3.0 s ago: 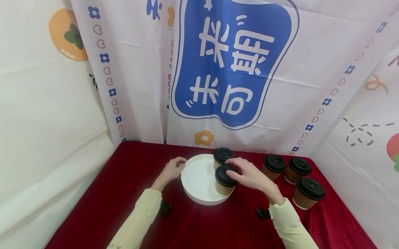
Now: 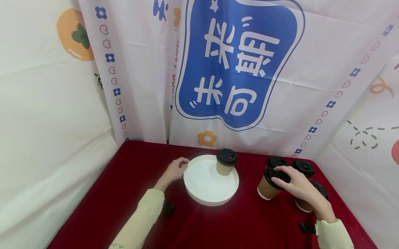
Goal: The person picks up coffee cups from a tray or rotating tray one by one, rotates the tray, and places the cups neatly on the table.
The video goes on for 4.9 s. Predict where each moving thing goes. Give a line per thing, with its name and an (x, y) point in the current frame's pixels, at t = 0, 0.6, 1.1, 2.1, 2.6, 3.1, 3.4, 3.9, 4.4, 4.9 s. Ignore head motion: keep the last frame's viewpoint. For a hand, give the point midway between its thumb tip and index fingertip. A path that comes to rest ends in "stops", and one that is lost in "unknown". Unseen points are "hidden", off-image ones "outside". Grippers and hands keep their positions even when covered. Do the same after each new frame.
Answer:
brown paper coffee cup with black lid: (272, 183) (281, 191) (282, 192) stops
right hand: (267, 174) (273, 180) (273, 182) (272, 176) (263, 165) (251, 160) (241, 162) (236, 164) (233, 169) (230, 171)

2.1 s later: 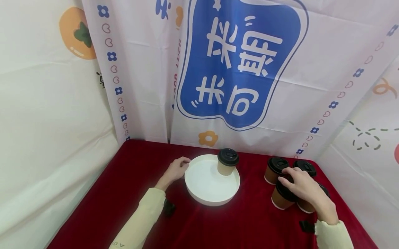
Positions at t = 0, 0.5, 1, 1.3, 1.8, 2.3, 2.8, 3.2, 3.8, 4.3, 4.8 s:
left hand: (185, 163) (184, 163) (184, 163) (185, 163) (185, 163) (185, 163) (185, 162) (185, 163) (185, 162) (188, 168) (196, 178)
right hand: (273, 176) (265, 165) (252, 161) (243, 162) (237, 164) (234, 169) (231, 171) stops

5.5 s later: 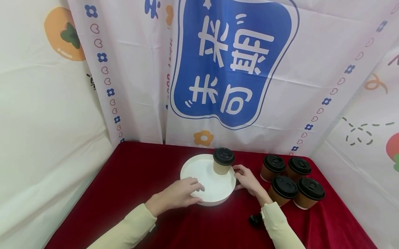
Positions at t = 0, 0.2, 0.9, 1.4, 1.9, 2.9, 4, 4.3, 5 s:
brown paper coffee cup with black lid: (223, 161) (223, 161) (225, 163) (227, 166) (227, 166) (229, 171) (228, 173) (228, 174) (228, 177)
left hand: (197, 196) (195, 199) (188, 197) (182, 193) (196, 194) (190, 198) (206, 201) (203, 203) (194, 202)

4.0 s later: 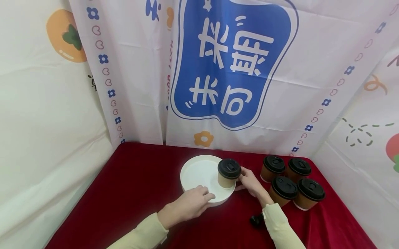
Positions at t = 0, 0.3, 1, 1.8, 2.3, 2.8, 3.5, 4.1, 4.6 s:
brown paper coffee cup with black lid: (228, 174) (228, 174) (228, 178) (225, 181) stops
left hand: (206, 202) (203, 204) (195, 202) (192, 193) (193, 170) (182, 158) (178, 163) stops

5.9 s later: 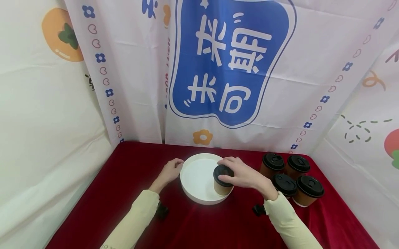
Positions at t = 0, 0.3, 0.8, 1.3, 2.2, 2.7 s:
brown paper coffee cup with black lid: (224, 180) (223, 180) (223, 179) (229, 170) (250, 169) (254, 173)
right hand: (213, 171) (212, 177) (212, 174) (220, 165) (242, 159) (244, 165)

